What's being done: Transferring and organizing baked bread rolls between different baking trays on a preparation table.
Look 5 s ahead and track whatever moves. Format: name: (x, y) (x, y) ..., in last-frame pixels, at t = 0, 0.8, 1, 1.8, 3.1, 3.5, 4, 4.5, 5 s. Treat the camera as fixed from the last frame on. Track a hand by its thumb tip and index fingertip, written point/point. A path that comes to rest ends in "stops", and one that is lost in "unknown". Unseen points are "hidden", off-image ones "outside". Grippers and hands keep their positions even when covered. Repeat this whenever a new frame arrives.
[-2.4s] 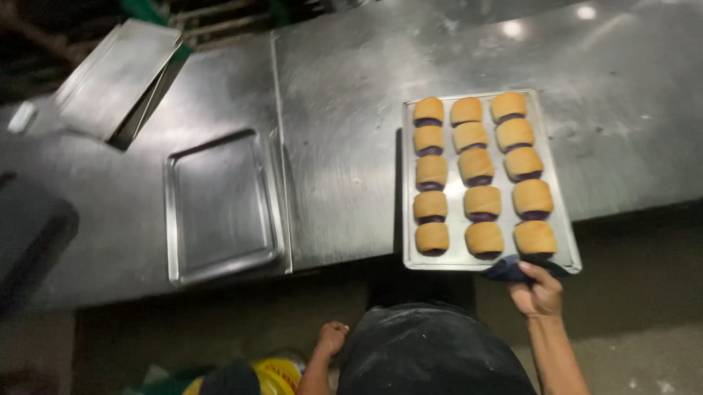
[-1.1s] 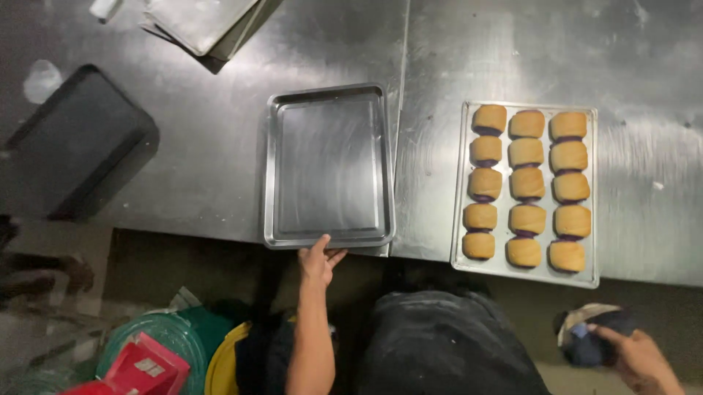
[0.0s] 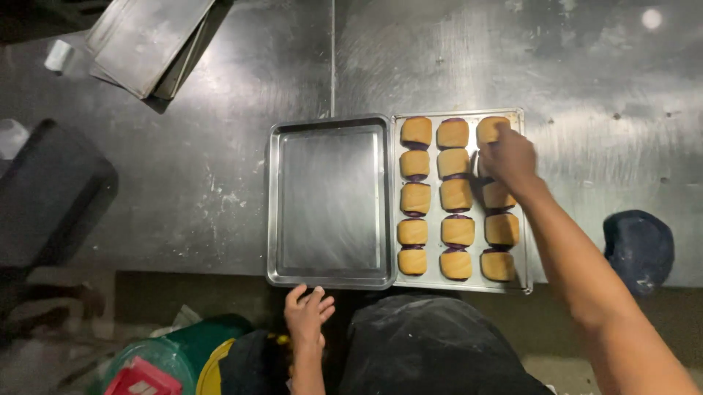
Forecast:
purple-filled bread roll: (416, 132) (438, 120) (441, 118) (276, 144) (261, 144) (260, 141) (260, 138) (264, 138) (266, 136)
purple-filled bread roll: (453, 133) (480, 115) (525, 137) (444, 153) (266, 136) (270, 135) (276, 134) stops
left hand: (318, 288)/(307, 284) (438, 124)/(435, 98) (444, 123)/(436, 97) (275, 134)/(265, 129) (254, 156)/(250, 124) (253, 153)/(249, 124) (254, 155)/(247, 120) (264, 157)/(249, 119) (267, 156)/(253, 116)
right hand: (481, 147)/(496, 128) (466, 120)/(488, 101) (537, 137)/(545, 125) (452, 156)/(448, 135) (254, 152)/(254, 121) (258, 148)/(255, 118) (271, 154)/(269, 117) (271, 153)/(269, 112) (271, 150)/(268, 110)

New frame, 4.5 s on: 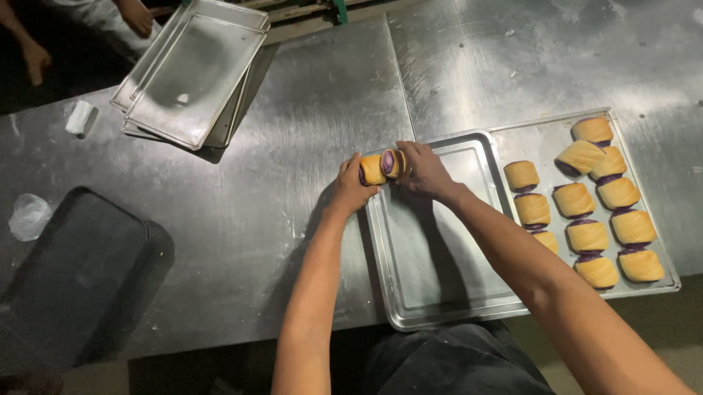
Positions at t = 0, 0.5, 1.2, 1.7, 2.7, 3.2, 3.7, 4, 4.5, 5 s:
purple-filled bread roll: (521, 176) (521, 176) (521, 176) (521, 176) (529, 166) (425, 163) (423, 161) (434, 152) stops
purple-filled bread roll: (579, 158) (579, 158) (579, 158) (577, 156) (639, 187) (453, 157) (443, 156) (453, 149) stops
purple-filled bread roll: (592, 131) (592, 131) (592, 131) (592, 131) (592, 131) (592, 131) (592, 131) (592, 131) (588, 131) (491, 147)
left hand: (378, 190)/(355, 152) (379, 188)/(360, 148) (373, 201)/(352, 165) (491, 194)/(487, 162) (530, 177)/(536, 154) (427, 179)/(424, 145) (420, 177)/(422, 142) (422, 184)/(413, 145) (399, 262)/(376, 245) (417, 272)/(398, 257)
right hand: (397, 184)/(398, 142) (397, 182)/(394, 140) (453, 164)/(452, 135) (592, 175)/(574, 152) (638, 195)/(648, 175) (459, 173)/(458, 140) (452, 173)/(444, 141) (466, 167)/(469, 133) (583, 133)/(607, 115) (495, 160)/(486, 131)

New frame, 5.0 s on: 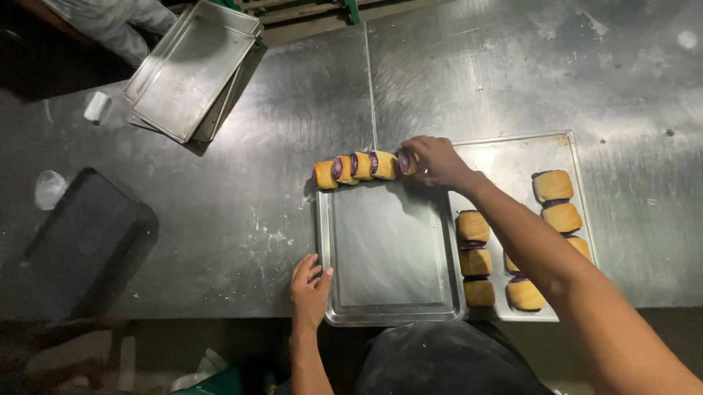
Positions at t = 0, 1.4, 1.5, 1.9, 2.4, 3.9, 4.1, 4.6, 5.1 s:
purple-filled bread roll: (552, 187) (421, 153) (424, 146) (504, 132) (407, 156) (424, 150) stops
purple-filled bread roll: (561, 217) (561, 217) (561, 217) (561, 217) (561, 217) (378, 235) (369, 237) (374, 226) (372, 228)
left hand: (329, 272)/(316, 256) (307, 285)/(299, 274) (303, 291)/(294, 280) (298, 295)/(290, 285) (305, 287)/(297, 275) (367, 258)/(361, 215) (351, 256)/(350, 221) (341, 242)/(342, 224) (343, 243)/(345, 231)
right hand: (414, 173)/(404, 144) (422, 166)/(422, 130) (423, 162)/(423, 127) (494, 143)/(516, 115) (408, 172)/(402, 131) (376, 213)/(371, 223) (370, 215)/(361, 232) (365, 243)/(366, 211) (354, 252)/(363, 209)

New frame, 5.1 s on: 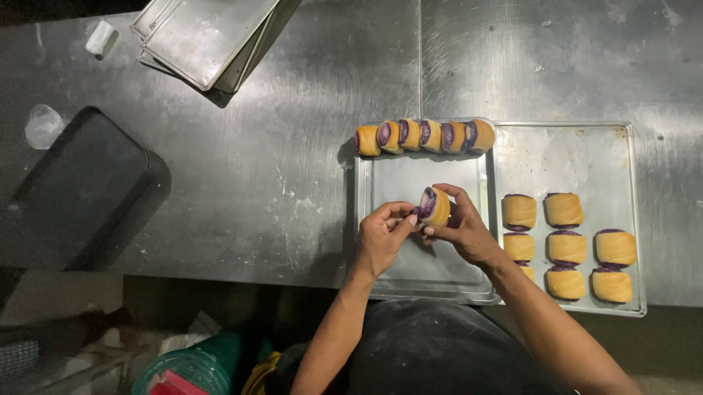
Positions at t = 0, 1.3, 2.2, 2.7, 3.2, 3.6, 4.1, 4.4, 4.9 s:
purple-filled bread roll: (433, 206) (403, 208) (362, 160) (373, 159) (384, 160) stops
purple-filled bread roll: (518, 211) (518, 211) (518, 211) (518, 211) (518, 211) (521, 210) (532, 204) (509, 186) (400, 163)
purple-filled bread roll: (564, 210) (564, 210) (564, 210) (564, 210) (578, 199) (615, 195) (682, 230) (676, 219) (484, 185)
left hand: (413, 219)/(414, 207) (399, 234)/(380, 187) (361, 173)/(354, 143) (367, 173)/(362, 143) (445, 191)/(447, 158) (552, 204)/(574, 191) (561, 203)/(574, 192) (549, 207)/(547, 174) (404, 174)/(411, 141)
right hand: (427, 229)/(435, 186) (403, 228)/(405, 192) (424, 233)/(429, 201) (445, 236)/(451, 206) (576, 195)/(608, 199) (600, 201)/(634, 179) (691, 229)/(699, 217) (692, 220)/(699, 207) (484, 199)/(500, 164)

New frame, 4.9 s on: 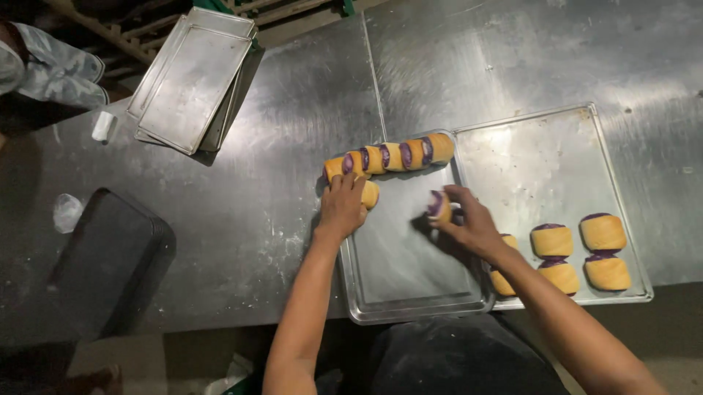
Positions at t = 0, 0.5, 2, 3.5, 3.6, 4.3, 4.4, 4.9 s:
purple-filled bread roll: (439, 207) (380, 190) (379, 183) stops
purple-filled bread roll: (507, 244) (507, 244) (504, 246) (409, 182) (410, 181) (403, 182) stops
purple-filled bread roll: (551, 241) (551, 241) (543, 236) (430, 178) stops
purple-filled bread roll: (560, 278) (560, 278) (560, 278) (560, 278) (560, 278) (553, 275) (553, 278) (475, 194)
left hand: (364, 209)/(363, 177) (353, 206)/(347, 183) (525, 259)/(527, 256) (412, 197)/(417, 168) (419, 203)/(421, 168) (430, 212)/(432, 184) (433, 228)/(432, 198) (370, 268)/(356, 249)
right hand: (436, 223)/(448, 187) (382, 203)/(373, 177) (543, 237)/(572, 227) (436, 194)/(440, 167) (458, 197)/(465, 169) (512, 301)/(514, 260) (510, 299)/(508, 263) (467, 215)/(470, 180)

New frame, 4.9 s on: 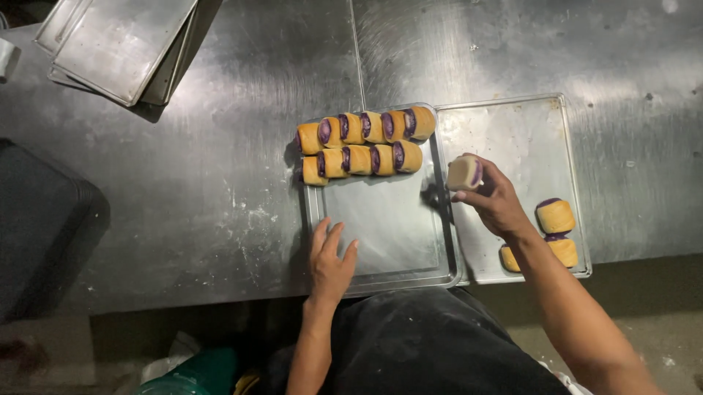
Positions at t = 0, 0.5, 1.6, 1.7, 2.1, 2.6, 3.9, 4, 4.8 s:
purple-filled bread roll: (465, 173) (439, 154) stops
purple-filled bread roll: (555, 216) (555, 216) (555, 216) (555, 216) (550, 210) (523, 203) (324, 194) stops
purple-filled bread roll: (562, 252) (562, 252) (562, 252) (562, 252) (562, 252) (562, 252) (362, 202) (341, 197) (338, 192)
purple-filled bread roll: (511, 258) (511, 258) (511, 258) (511, 258) (511, 258) (511, 258) (511, 258) (511, 258) (486, 246)
left hand: (356, 244)/(343, 224) (340, 248)/(328, 233) (348, 249)/(335, 233) (347, 249)/(333, 233) (404, 233)/(393, 217) (531, 212)/(516, 184) (316, 197)/(306, 191) stops
right hand: (462, 195)/(466, 159) (434, 170)/(444, 136) (465, 179)/(483, 142) (507, 182)/(537, 159) (531, 217)/(554, 200) (556, 214)/(589, 165) (364, 217)/(365, 179) (343, 214)/(344, 178) (484, 232)/(506, 216)

